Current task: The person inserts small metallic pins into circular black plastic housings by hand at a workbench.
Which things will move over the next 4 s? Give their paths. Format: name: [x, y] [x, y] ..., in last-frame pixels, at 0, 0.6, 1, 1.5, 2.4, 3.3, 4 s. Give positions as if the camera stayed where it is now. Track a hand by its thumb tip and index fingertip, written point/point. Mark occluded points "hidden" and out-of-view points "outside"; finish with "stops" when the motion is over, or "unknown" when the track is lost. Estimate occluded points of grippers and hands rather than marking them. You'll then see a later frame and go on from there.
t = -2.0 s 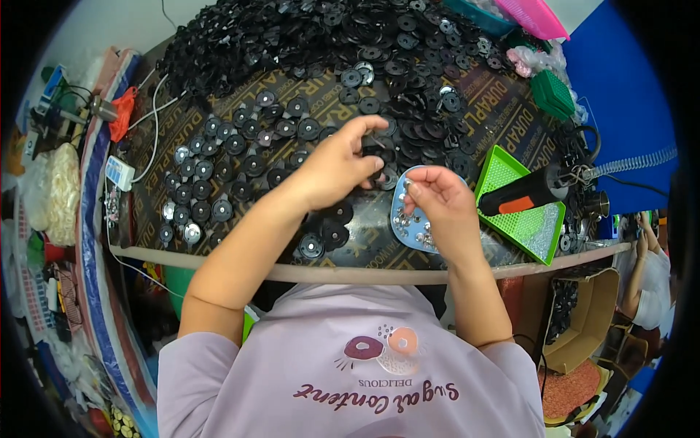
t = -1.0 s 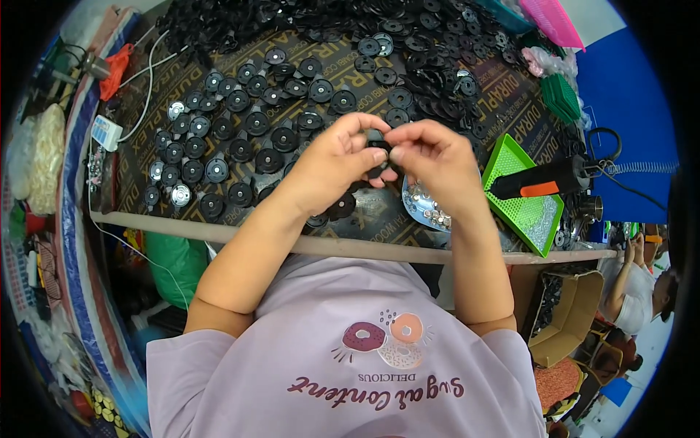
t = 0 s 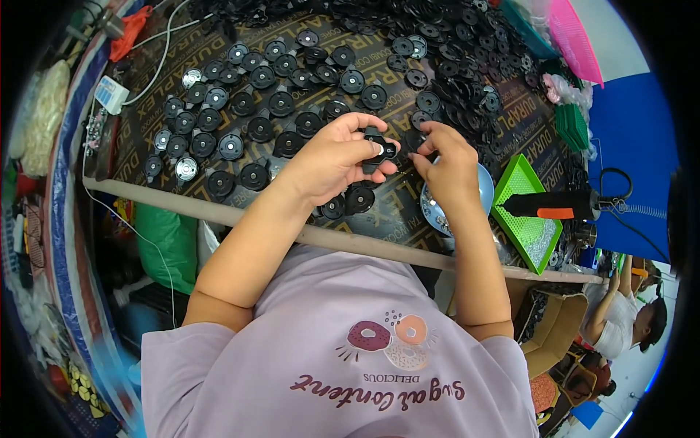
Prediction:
black plastic housing: [376, 150] [394, 147] [409, 153] [412, 155] [408, 158] [369, 139] [395, 163]
black plastic disc: [415, 142] [418, 144] hidden hidden [419, 141] [428, 133] [410, 161]
small metal pin: [377, 149] [398, 146] [414, 151] [419, 154] [412, 157] [370, 138] hidden
left hand: [377, 147]/[386, 127] [390, 144]/[400, 124] [410, 159]/[416, 131] [412, 160]/[418, 133] [405, 156]/[412, 136] [355, 131]/[369, 116] [388, 151]/[405, 139]
right hand: [417, 156]/[426, 149] [434, 149]/[435, 130] [428, 160]/[426, 149] [430, 159]/[430, 152] [452, 160]/[456, 156] [437, 144]/[420, 115] [422, 180]/[411, 122]

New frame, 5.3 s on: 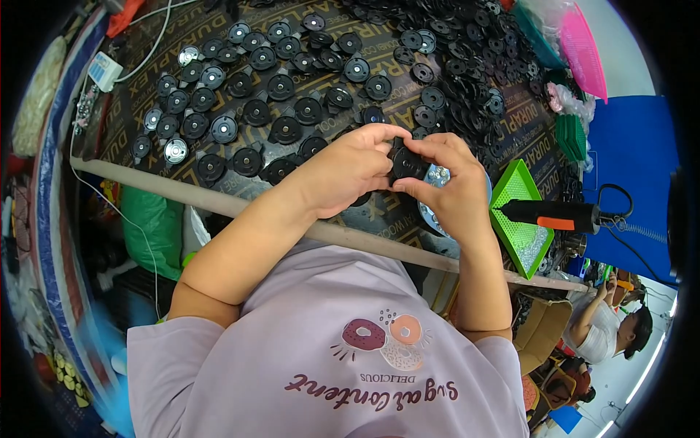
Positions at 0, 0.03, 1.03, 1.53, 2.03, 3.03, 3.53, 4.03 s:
black plastic housing: [396, 160] [396, 159] [388, 148] hidden hidden hidden hidden hidden
black plastic disc: [409, 164] [409, 164] [399, 153] [273, 21] [281, 18] stops
black plastic housing: hidden hidden hidden hidden hidden hidden [447, 122] [420, 136]
small metal pin: hidden hidden hidden hidden hidden hidden [452, 141] [424, 138]
left hand: [394, 160]/[413, 139] [395, 160]/[412, 138] [392, 146]/[398, 131] [284, 14]/[281, 5] [388, 53]/[396, 38] [442, 76]/[425, 67] [456, 113]/[456, 107] [423, 138]/[436, 119]
right hand: [402, 187]/[412, 144] [402, 187]/[412, 145] [398, 184]/[412, 142] [435, 204]/[445, 183] [437, 203]/[443, 192] [437, 198]/[438, 191] [456, 146]/[454, 142] [432, 138]/[428, 139]

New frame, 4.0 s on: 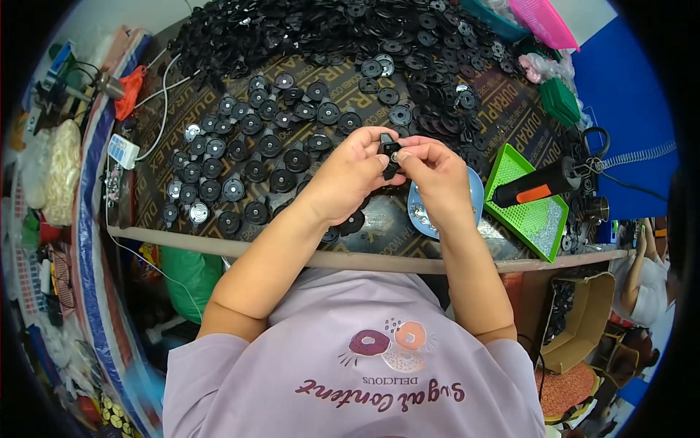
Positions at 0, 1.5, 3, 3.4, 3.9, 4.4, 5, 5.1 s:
black plastic housing: [389, 155] [339, 159] [367, 161] hidden hidden hidden hidden hidden
black plastic disc: [388, 96] [370, 97] [366, 170] [347, 84] [345, 96] stops
small metal pin: [395, 157] [340, 158] hidden hidden hidden hidden hidden hidden
black plastic housing: hidden hidden hidden hidden hidden [357, 48] [383, 153] [373, 148]
left hand: [391, 157]/[400, 136] [335, 156]/[339, 138] [381, 167]/[384, 148] [356, 86]/[351, 73] [348, 57]/[344, 52] [362, 56]/[362, 49] [389, 160]/[400, 144] [379, 154]/[388, 134]
right hand: [401, 154]/[399, 156] [384, 92]/[389, 87] [374, 196]/[368, 153] [440, 213]/[441, 191] [440, 205]/[441, 201] [428, 196]/[429, 195] [394, 189]/[395, 180] [391, 195]/[391, 185]

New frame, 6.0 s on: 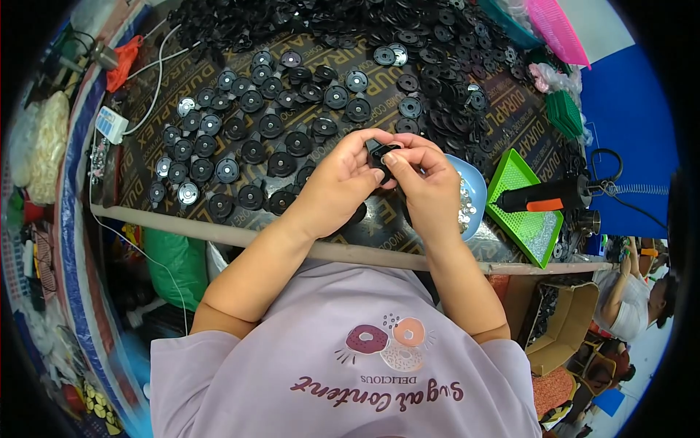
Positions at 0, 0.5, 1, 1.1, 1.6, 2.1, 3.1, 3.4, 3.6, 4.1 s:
black plastic housing: [383, 160] [346, 157] [354, 162] [352, 164] [362, 168] [367, 166] [369, 164] [371, 168] [372, 173] hidden
black plastic disc: [409, 107] [410, 107] [417, 97] [419, 108] [422, 150] [423, 164] [381, 168] [380, 171] [381, 175] [357, 127]
small metal pin: [386, 159] [349, 157] [355, 161] [353, 163] [363, 167] [367, 163] hidden hidden hidden hidden
left hand: [383, 174]/[391, 140] [348, 157]/[350, 136] [353, 160]/[358, 141] [351, 162]/[358, 142] [364, 164]/[368, 146] [356, 144]/[370, 142] [357, 137]/[388, 141] [360, 140]/[390, 146] [362, 148]/[387, 148] [363, 138]/[368, 120]
right hand: [389, 156]/[388, 154] [411, 107]/[421, 98] [415, 94]/[418, 79] [441, 102]/[414, 90] [444, 150]/[419, 121] [433, 159]/[431, 150] [381, 192]/[387, 144] [382, 195]/[381, 150] [385, 196]/[382, 155] [400, 169]/[417, 123]

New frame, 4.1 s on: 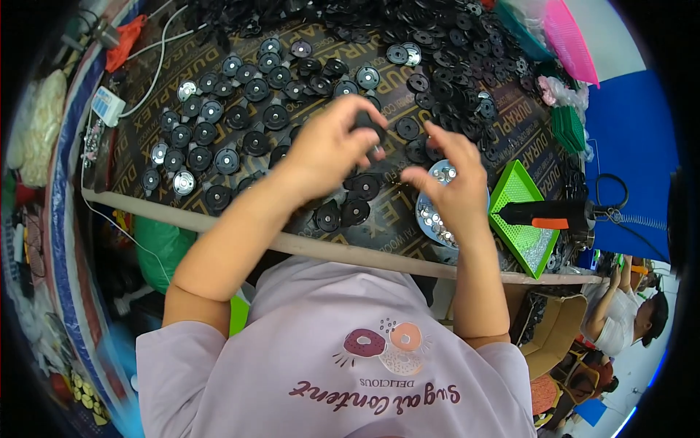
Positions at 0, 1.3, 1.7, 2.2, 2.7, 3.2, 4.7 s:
black plastic disc: [369, 126] hidden hidden hidden hidden hidden [399, 99]
black plastic housing: hidden hidden hidden hidden hidden [411, 132] [439, 172]
left hand: [374, 138]/[380, 120] [452, 95]/[463, 79] [433, 123]/[444, 110] [463, 105]/[478, 93] [495, 138]/[490, 127] [422, 121]/[419, 113] [440, 191]/[441, 189]
right hand: [408, 173]/[430, 127] [477, 139]/[484, 117] [466, 169]/[473, 163] [457, 167]/[462, 169] [467, 163]/[465, 159] [440, 204]/[446, 184] [459, 192]/[453, 191]

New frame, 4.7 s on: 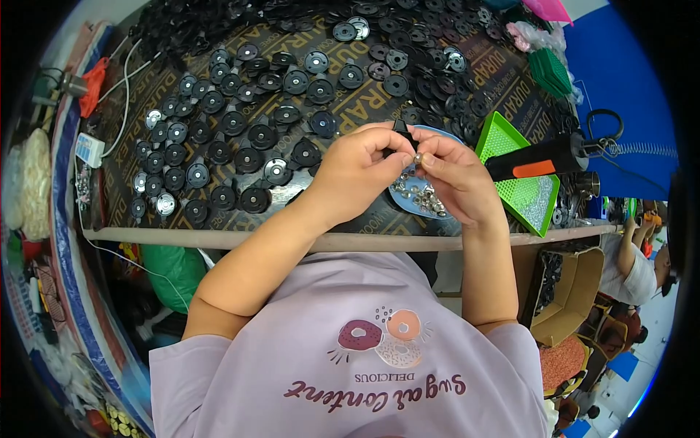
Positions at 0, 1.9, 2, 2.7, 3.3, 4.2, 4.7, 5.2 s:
black plastic housing: [401, 139] [326, 140] [329, 140] [328, 138] [343, 160] [345, 150] hidden hidden
black plastic disc: hidden [395, 84] [396, 83] [372, 115] [335, 157] [351, 151] [349, 94] [353, 114]
small metal pin: [418, 158] [328, 138] [331, 137] [330, 137] hidden hidden hidden hidden
left hand: [406, 159]/[408, 157] [326, 137]/[315, 112] [327, 137]/[316, 113] [327, 137]/[324, 114] [330, 151]/[349, 123] [340, 151]/[352, 124] [356, 103]/[359, 84] [359, 95]/[359, 83]
right hand: [426, 156]/[421, 157] [400, 94]/[397, 77] [401, 90]/[396, 74] [402, 117]/[371, 93] [377, 157]/[319, 115] [361, 176]/[355, 129] [413, 184]/[418, 148] [430, 173]/[430, 168]

